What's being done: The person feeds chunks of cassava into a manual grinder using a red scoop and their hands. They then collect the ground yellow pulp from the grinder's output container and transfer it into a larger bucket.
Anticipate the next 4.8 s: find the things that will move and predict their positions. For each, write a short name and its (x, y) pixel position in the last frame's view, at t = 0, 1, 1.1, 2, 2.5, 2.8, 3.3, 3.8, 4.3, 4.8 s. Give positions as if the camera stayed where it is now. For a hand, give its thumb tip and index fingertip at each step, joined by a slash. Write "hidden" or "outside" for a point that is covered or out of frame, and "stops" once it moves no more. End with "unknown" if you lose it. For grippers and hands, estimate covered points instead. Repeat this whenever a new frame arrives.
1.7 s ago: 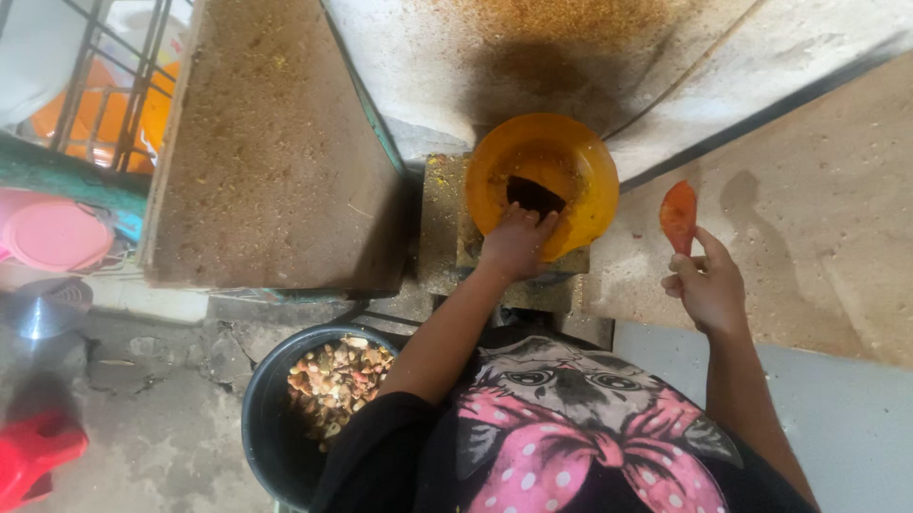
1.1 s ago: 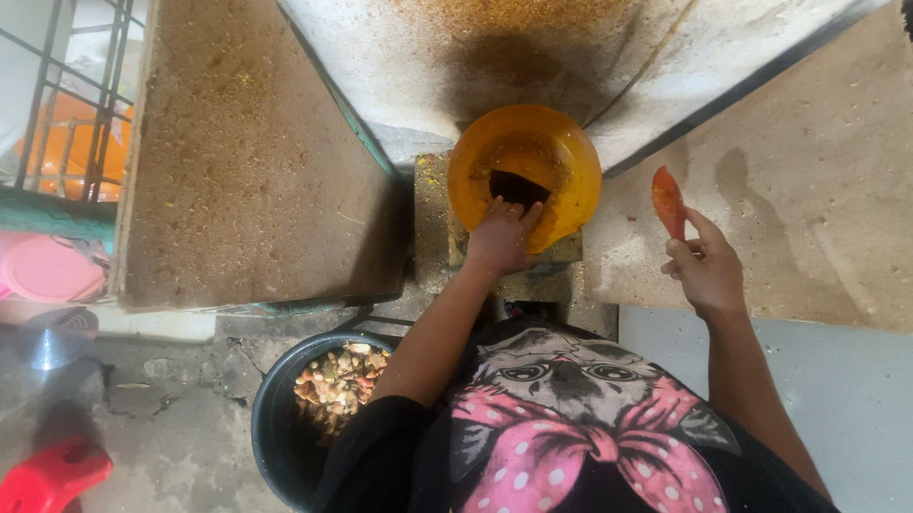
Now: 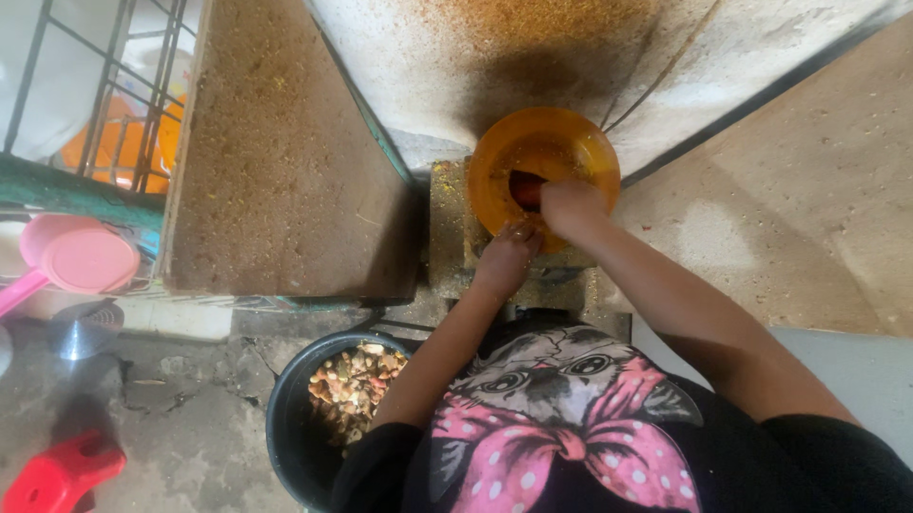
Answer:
red plastic scoop: (529, 192) (635, 187) (596, 196) (595, 198) (595, 200) (531, 163) (547, 176) (563, 190) (630, 176) (625, 174)
left hand: (530, 251)/(537, 237) (529, 246)/(538, 230) (534, 242)/(542, 225) (547, 242)/(556, 214) stops
right hand: (552, 199)/(553, 201) (634, 240)/(647, 194) (613, 242)/(613, 198) (557, 181)/(561, 185) (621, 234)/(620, 217) (549, 198)/(551, 180) (547, 181)/(546, 181) (600, 207)/(593, 207) (637, 230)/(640, 201) (636, 225)/(634, 205)

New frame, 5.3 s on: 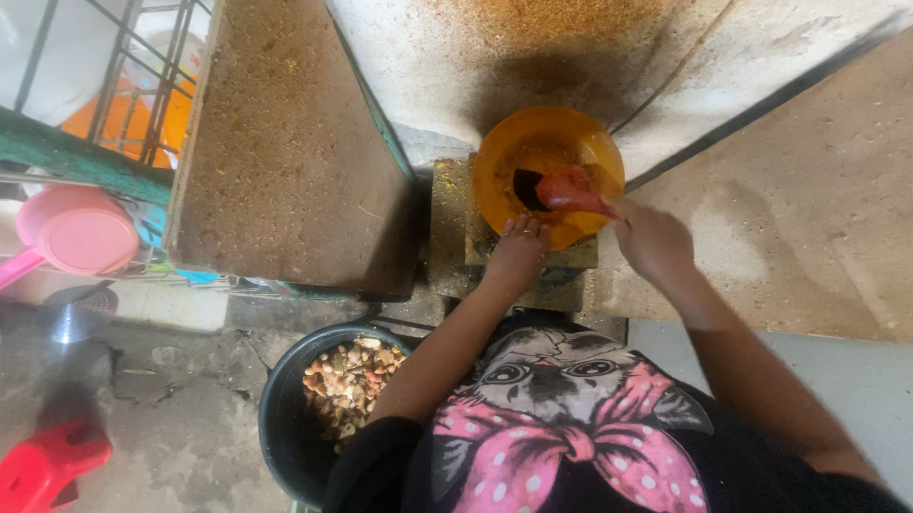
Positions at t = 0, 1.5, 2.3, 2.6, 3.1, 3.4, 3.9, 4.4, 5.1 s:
red plastic scoop: (571, 194) (552, 192) (575, 196) (545, 191) (533, 187) (528, 187) (556, 205) (559, 197) (563, 186)
orange plastic lid with hole: (549, 177) (534, 187) (547, 179) (545, 177) (542, 179) (543, 180) (548, 177) (561, 172) (562, 178)
left hand: (535, 256)/(542, 226) (524, 260)/(529, 236) (539, 260)/(541, 228) (540, 253)/(536, 225) (529, 249)/(530, 220) (531, 254)/(530, 224) (535, 251)/(538, 224) (557, 249)/(562, 227) (556, 252)/(561, 226)
right hand: (615, 224)/(607, 206) (592, 195)/(597, 205) (615, 232)/(615, 212) (584, 200)/(583, 194) (550, 202)/(554, 209) (550, 203)/(550, 202) (594, 239)/(593, 213) (569, 198)/(574, 181) (591, 200)/(589, 196)

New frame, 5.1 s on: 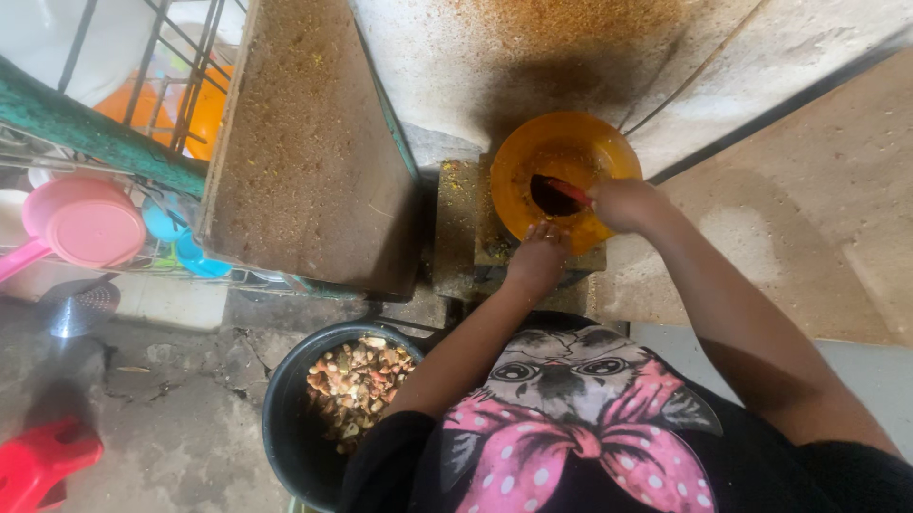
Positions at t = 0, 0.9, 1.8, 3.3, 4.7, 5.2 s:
red plastic scoop: (566, 191) (617, 186) hidden (553, 188) (537, 198) (549, 204)
right hand: (594, 204)/(592, 201) (635, 238)/(630, 224) (574, 202)/(581, 192) (579, 201)/(576, 200) (564, 221)/(550, 199) (575, 213)/(578, 206)

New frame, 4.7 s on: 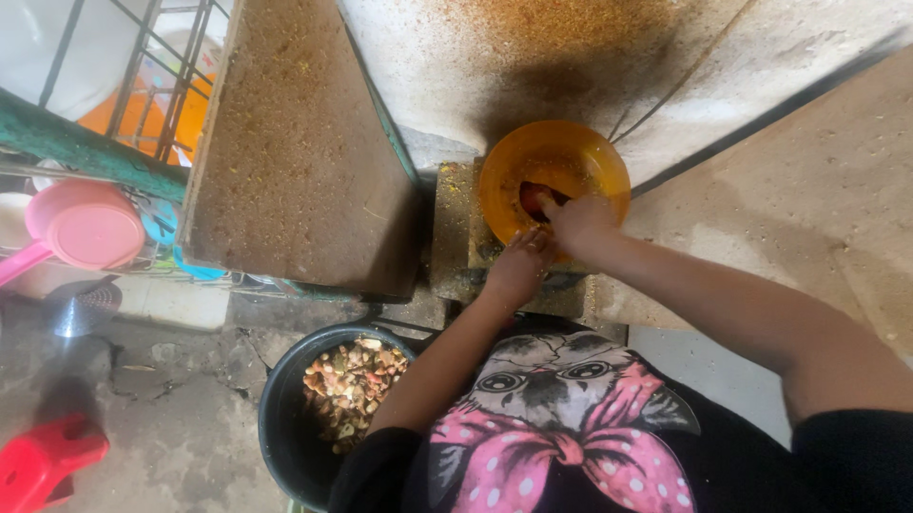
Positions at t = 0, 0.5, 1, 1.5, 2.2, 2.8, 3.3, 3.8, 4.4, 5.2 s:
red plastic scoop: (536, 200) (549, 206) (561, 212) (556, 199) (532, 213) (530, 217) (558, 198) (534, 199) (538, 197) (543, 194)
left hand: (542, 266)/(554, 244) (553, 259)/(565, 235) (530, 260)/(547, 234) (526, 259)/(538, 236) (510, 263)/(522, 246) (524, 261)/(533, 240) (523, 260)/(534, 237) (521, 260)/(534, 235) (522, 262)/(535, 239) (527, 248)/(542, 228)
right hand: (564, 222)/(550, 201) (574, 215)/(579, 208) (567, 202)/(565, 218) (569, 224)/(583, 223) (551, 209)/(563, 214) (542, 229)/(554, 222) (576, 214)/(590, 215) (563, 212)/(565, 212) (528, 214)/(530, 213) (576, 225)/(569, 202)

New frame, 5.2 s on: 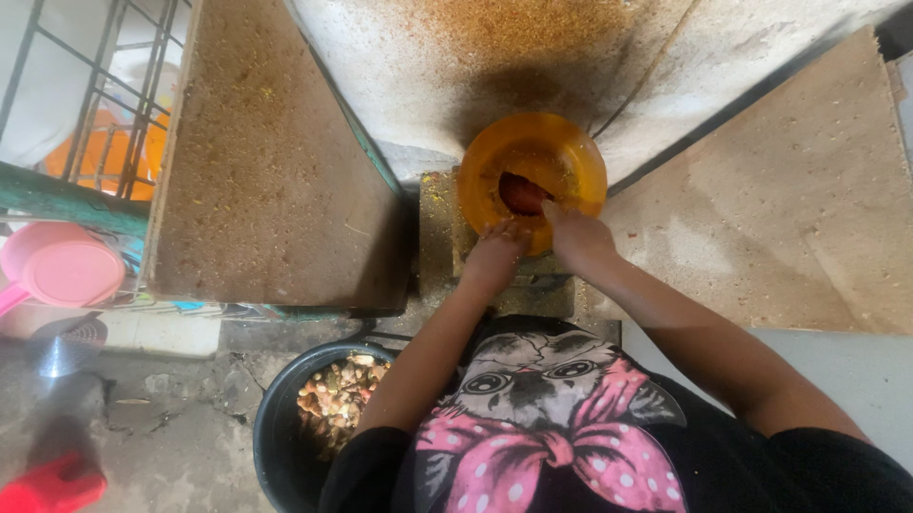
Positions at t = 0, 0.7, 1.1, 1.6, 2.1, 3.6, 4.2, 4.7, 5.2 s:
red plastic scoop: (526, 197) (518, 195) (549, 202) (592, 208) hidden (617, 142) (539, 145) (355, 455) (350, 458)
orange plastic lid with hole: (531, 184) (532, 180) (534, 181) (535, 181) (540, 179) (528, 181) (442, 204) (341, 449) (345, 456)
left hand: (515, 251)/(529, 229) (515, 251)/(528, 229) (517, 250)/(529, 230) (521, 246)/(530, 234) (539, 250)/(547, 239) (534, 265)/(542, 204) (486, 291)/(469, 229) (424, 448)/(381, 435) (412, 485)/(367, 459)
right hand: (561, 225)/(553, 203) (535, 202)/(531, 201) (593, 231)/(581, 216) (614, 245)/(611, 225) (544, 207)/(550, 199) (630, 203)/(635, 181) (594, 193)/(587, 219) (447, 338)/(444, 344) (512, 279)/(501, 280)

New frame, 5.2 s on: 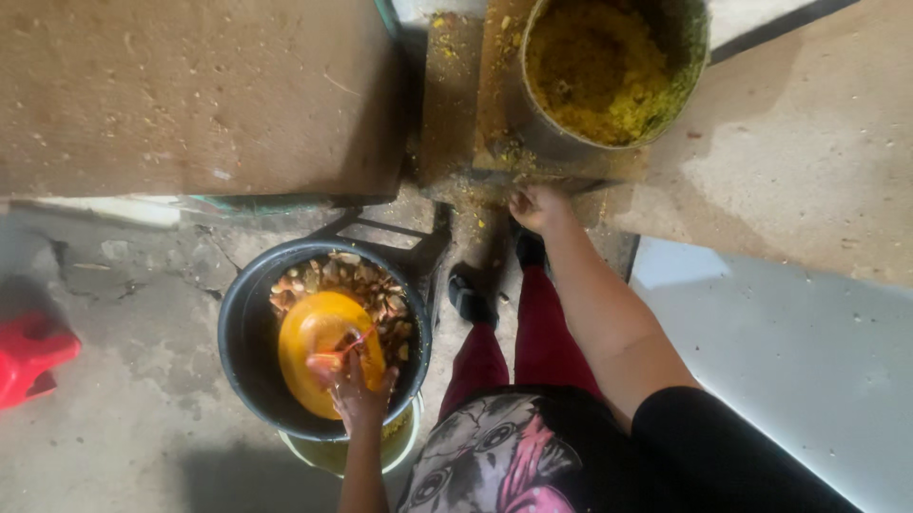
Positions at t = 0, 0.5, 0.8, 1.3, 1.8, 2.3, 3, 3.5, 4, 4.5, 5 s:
clump of yellow pulp: (619, 86) (619, 86) (619, 86) (608, 131) (608, 131) (560, 101) (547, 110) (569, 85) (593, 14) (311, 290) (330, 400)
left hand: (397, 372)/(352, 346) (383, 346)/(336, 338) (433, 303)/(380, 289) (466, 298)/(414, 284) (454, 293)/(408, 279) (585, 217)/(488, 129) (601, 204)/(487, 132) (593, 181)/(485, 113) (455, 177)/(470, 140) (391, 328)/(402, 280) (439, 442)/(438, 414)
right hand: (523, 175)/(510, 173) (570, 169)/(552, 179) (525, 140)/(529, 139) (527, 173)/(526, 177) (549, 137)/(546, 146) (545, 53)/(501, 94) (535, 63)/(506, 92) (595, 23)/(543, 49) outside (292, 178)/(279, 232) (308, 381)/(300, 377)

